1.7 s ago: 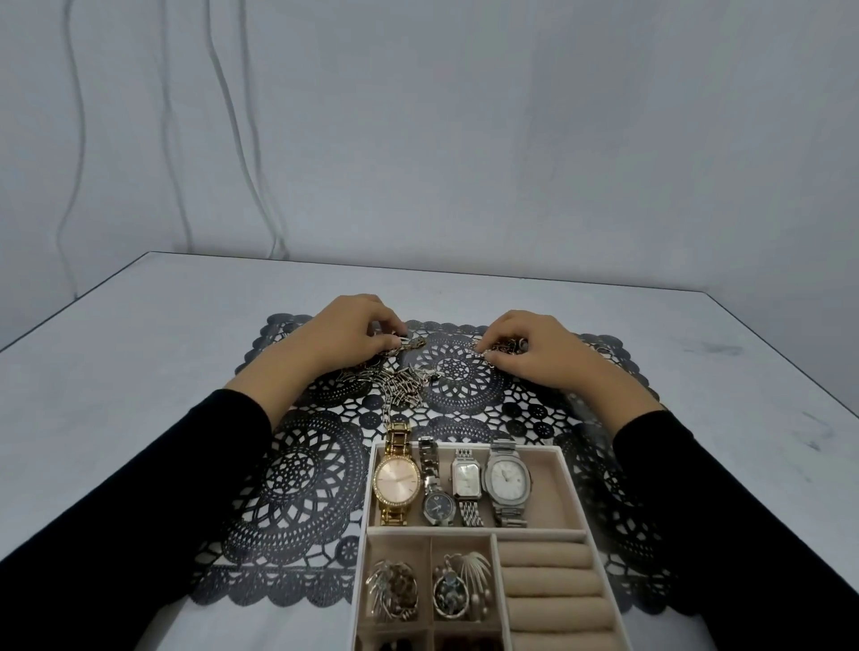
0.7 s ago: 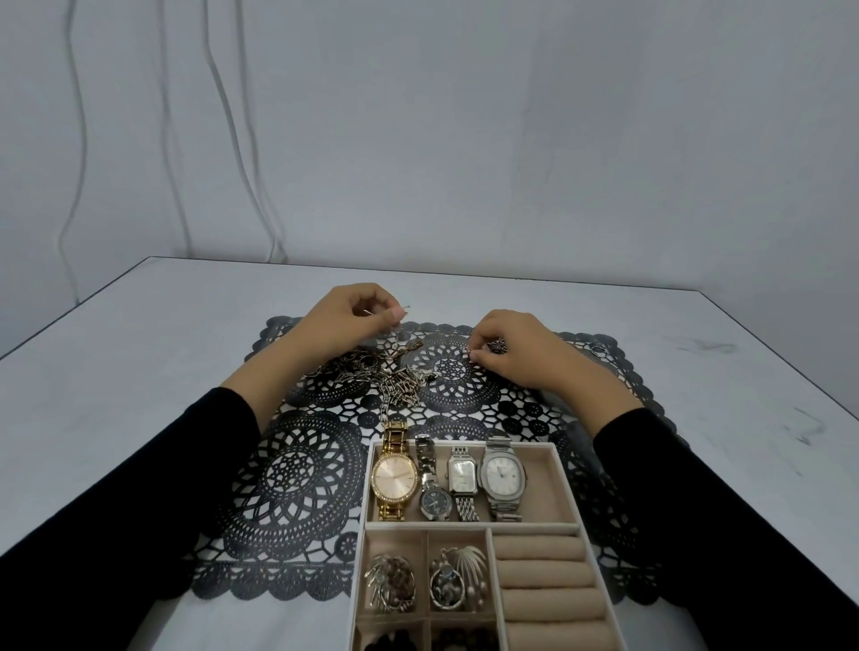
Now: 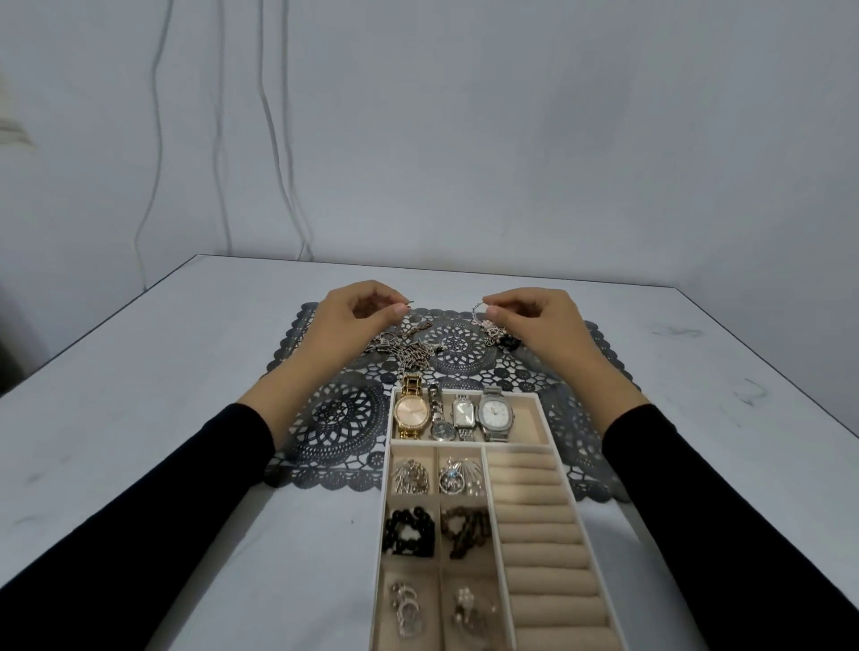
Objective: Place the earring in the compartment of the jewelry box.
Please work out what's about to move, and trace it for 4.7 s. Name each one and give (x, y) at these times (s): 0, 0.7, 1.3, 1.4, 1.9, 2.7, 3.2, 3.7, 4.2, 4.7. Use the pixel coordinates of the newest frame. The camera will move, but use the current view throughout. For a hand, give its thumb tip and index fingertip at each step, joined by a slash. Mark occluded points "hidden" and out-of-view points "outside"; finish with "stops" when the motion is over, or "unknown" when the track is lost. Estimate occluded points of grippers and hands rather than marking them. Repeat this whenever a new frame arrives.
small earring with black stone: (408, 303) (409, 363) (407, 401) (405, 399) (409, 405) (434, 429) (442, 512) (421, 580) (417, 599) (417, 599)
thin beaded bracelet with flower charm: (483, 323) (512, 422) (480, 614) (481, 614) (476, 611) stops
left hand: (405, 308)/(406, 305) (403, 378)/(406, 365) (403, 420)/(403, 400) (400, 417)/(403, 399) (404, 425)/(407, 404) (424, 454)/(431, 434) (438, 541)/(448, 518) (417, 603)/(439, 584) (410, 597)/(435, 581) (368, 377)/(380, 363)
right hand: (487, 309)/(484, 300) (515, 407)/(505, 388) (476, 588)/(456, 564) (473, 595)/(456, 574) (461, 595)/(436, 577) (582, 429)/(579, 397) (574, 445)/(581, 452) (575, 443)/(582, 444) (576, 442)/(575, 423) (586, 395)/(579, 389)

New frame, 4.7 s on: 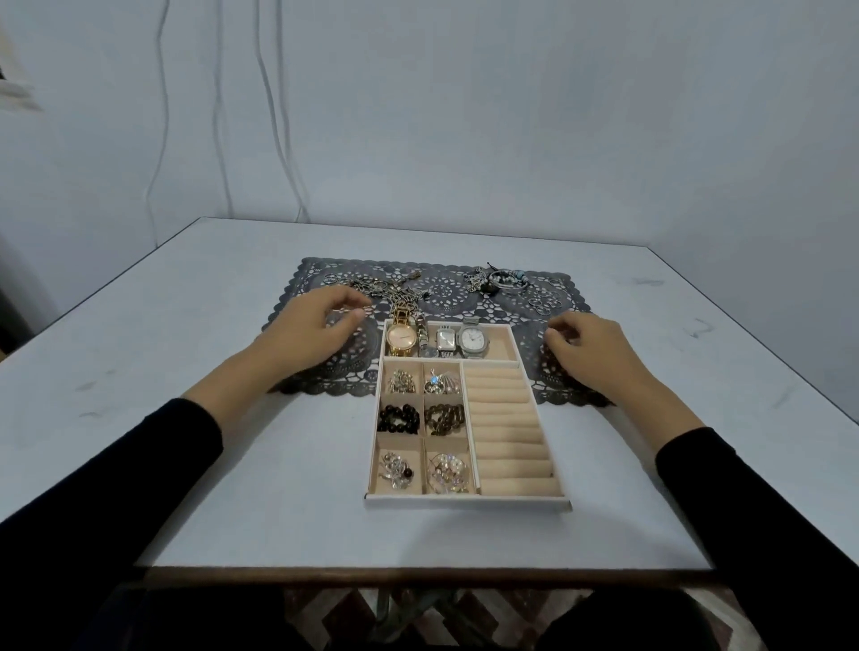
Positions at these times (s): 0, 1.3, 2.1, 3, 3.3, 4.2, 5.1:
silver chain bracelet with black plate: hidden (475, 281) (478, 283) (473, 287) (477, 278) (475, 221) (461, 237)
small silver hoop drop earring: hidden hidden (456, 285) (454, 285) (452, 276) (426, 232) (394, 273)
left hand: (362, 311)/(372, 301) (392, 281)/(396, 266) (447, 280)/(457, 287) (455, 285)/(453, 279) (449, 271)/(450, 270) (420, 224)/(422, 222) (389, 269)/(388, 261)
right hand: (551, 327)/(546, 325) (485, 275)/(477, 268) (511, 277)/(488, 281) (485, 274)/(478, 275) (485, 258)/(480, 255) (484, 197)/(484, 187) (467, 202)/(467, 189)

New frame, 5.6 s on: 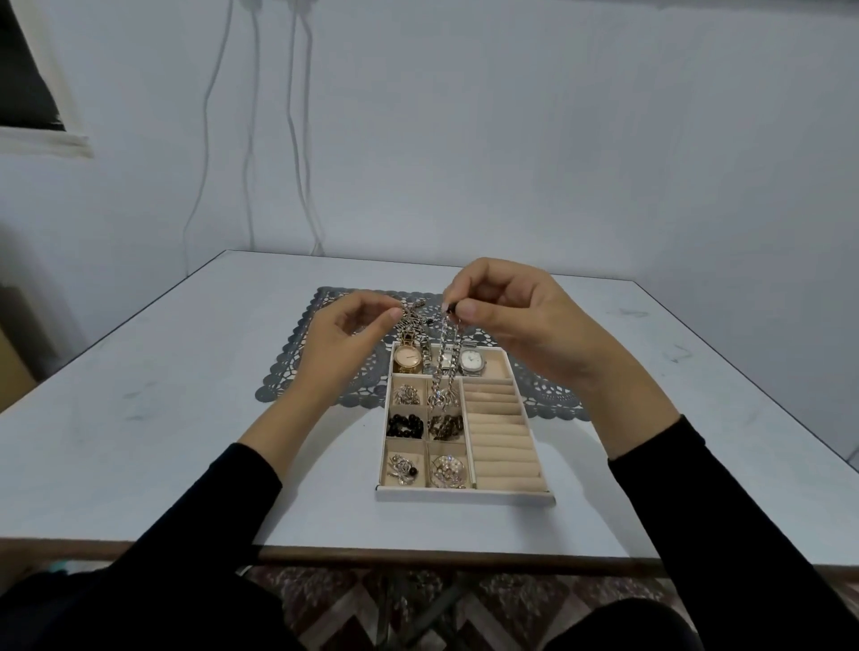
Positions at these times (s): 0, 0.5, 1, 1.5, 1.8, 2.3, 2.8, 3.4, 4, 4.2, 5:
silver chain bracelet with black plate: (448, 356) (456, 394) (456, 431) (450, 448) (455, 455) (450, 465) stops
small silver hoop drop earring: (405, 317) (403, 317) (406, 318) (406, 317) (405, 317) (406, 318) (407, 320) (412, 343) (416, 429) (404, 448) (404, 460)
left hand: (400, 313)/(399, 303) (399, 317)/(399, 307) (401, 320)/(401, 310) (402, 321)/(402, 312) (400, 322)/(399, 312) (402, 323)/(402, 314) (403, 325)/(403, 316) (409, 347)/(411, 338) (415, 433)/(420, 422) (406, 452)/(413, 446) (414, 454)/(424, 448)
right hand: (458, 313)/(453, 304) (455, 348)/(454, 340) (460, 390)/(452, 382) (456, 415)/(450, 408) (465, 427)/(459, 422) (449, 447)/(439, 444) (466, 446)/(446, 446) (534, 377)/(536, 359) (528, 387)/(536, 395) (528, 386)/(537, 398) (530, 388)/(540, 402)

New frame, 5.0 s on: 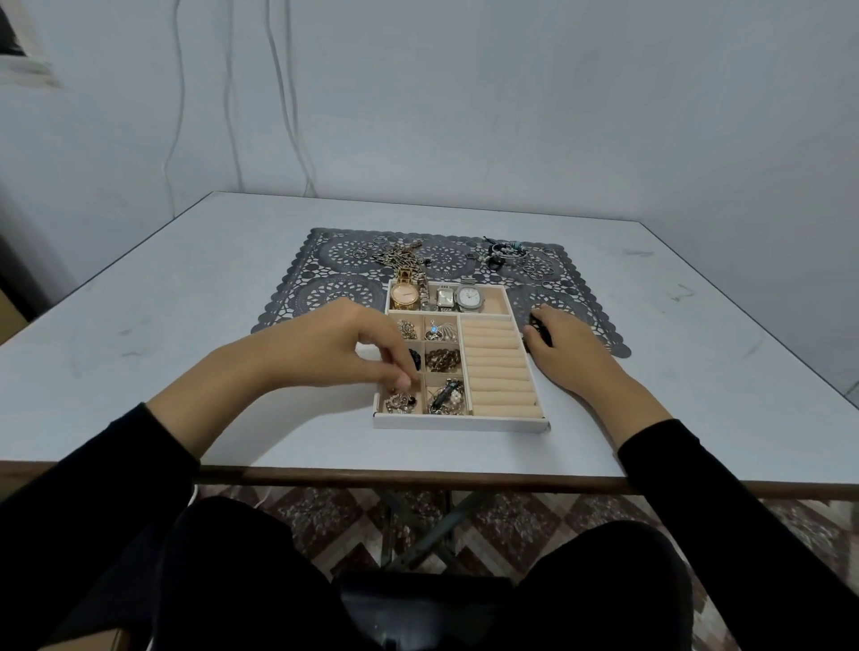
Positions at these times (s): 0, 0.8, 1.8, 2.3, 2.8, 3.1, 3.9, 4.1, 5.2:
small silver hoop drop earring: (403, 397) (395, 425) hidden hidden hidden hidden hidden hidden hidden
pearl bracelet with black clover: hidden (480, 253) (475, 258) (480, 237) (480, 217) (470, 212) (481, 189) (494, 185) (448, 277)
gold link chain bracelet: hidden hidden hidden (416, 258) (419, 262) (421, 255) (422, 199) (425, 194) (403, 214)
left hand: (410, 384)/(421, 377) (382, 261)/(386, 249) (414, 248)/(422, 239) (422, 239)/(418, 241) (416, 243)/(417, 251) (423, 233)/(422, 238) (427, 168)/(428, 171) (422, 160)/(426, 162) (397, 173)/(401, 173)
right hand: (528, 325)/(539, 339) (503, 267)/(498, 255) (479, 254)/(476, 258) (480, 222)/(477, 222) (481, 199)/(481, 196) (476, 189)/(477, 184) (492, 154)/(491, 148) (503, 147)/(503, 138) (453, 235)/(448, 229)

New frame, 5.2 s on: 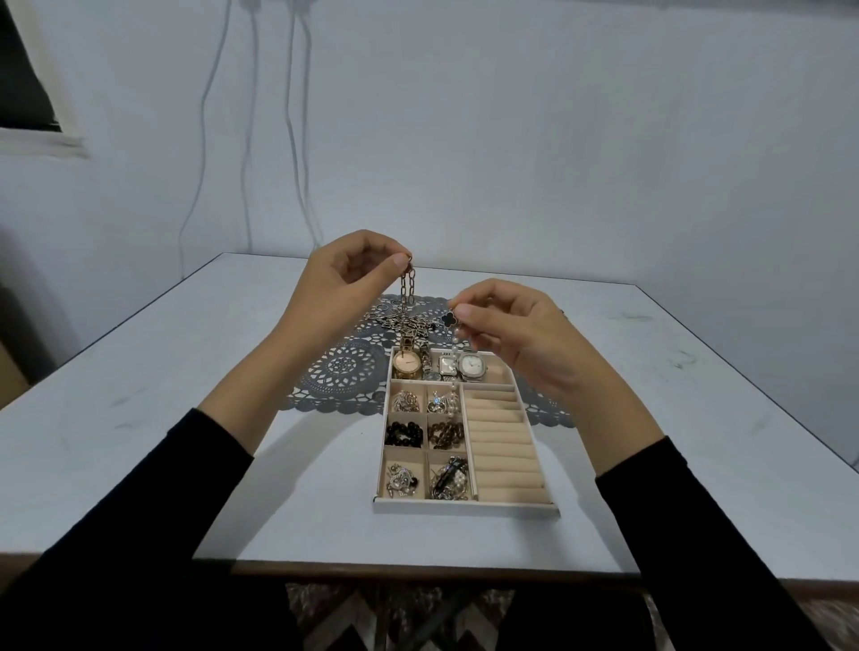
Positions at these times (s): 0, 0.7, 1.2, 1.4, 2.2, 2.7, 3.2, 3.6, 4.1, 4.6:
pearl bracelet with black clover: (452, 356) (457, 413) (452, 431) stops
gold link chain bracelet: (408, 293) (407, 288) (410, 295) (414, 298) (417, 300) (427, 313) (420, 377) (409, 407) (408, 430) (404, 434)
left hand: (403, 255)/(407, 254) (404, 251)/(407, 248) (407, 262)/(411, 259) (410, 263)/(413, 261) (415, 268)/(419, 265) (426, 280)/(429, 277) (421, 335)/(426, 334) (410, 381)/(413, 380) (411, 426)/(421, 422) (403, 419)/(420, 407)
right hand: (458, 315)/(453, 309) (466, 388)/(457, 380) (454, 417)/(447, 407) (449, 418)/(443, 412) (520, 353)/(514, 341) (534, 385)/(539, 397) (534, 385)/(538, 388) stops

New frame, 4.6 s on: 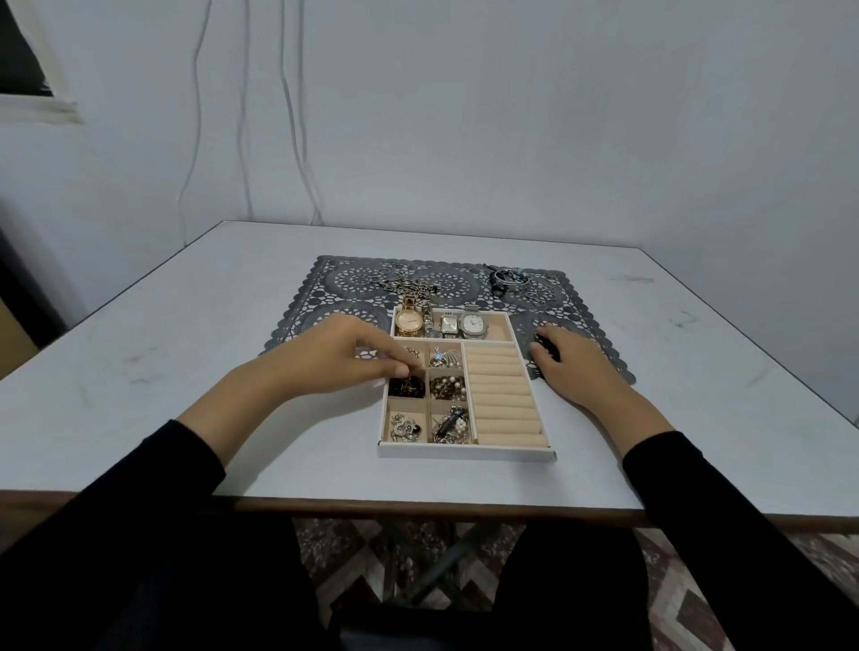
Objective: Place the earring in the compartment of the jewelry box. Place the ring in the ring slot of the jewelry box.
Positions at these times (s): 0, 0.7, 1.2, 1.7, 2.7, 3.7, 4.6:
thin metal ring: hidden hidden hidden (525, 293) (522, 284) (515, 315) (503, 348)
small silver ring: hidden hidden hidden hidden (397, 266) (453, 277) (478, 294)
left hand: (406, 372)/(422, 360) (382, 290)/(385, 278) (391, 271)/(392, 259) (394, 271)/(402, 264) (394, 264)/(395, 263) (449, 280)/(451, 270) (475, 293)/(474, 283)
right hand: (535, 341)/(537, 346) (530, 295)/(530, 281) (522, 287)/(524, 278) (527, 291)/(527, 289) (525, 284)/(523, 279) (522, 320)/(519, 310) (514, 347)/(502, 344)

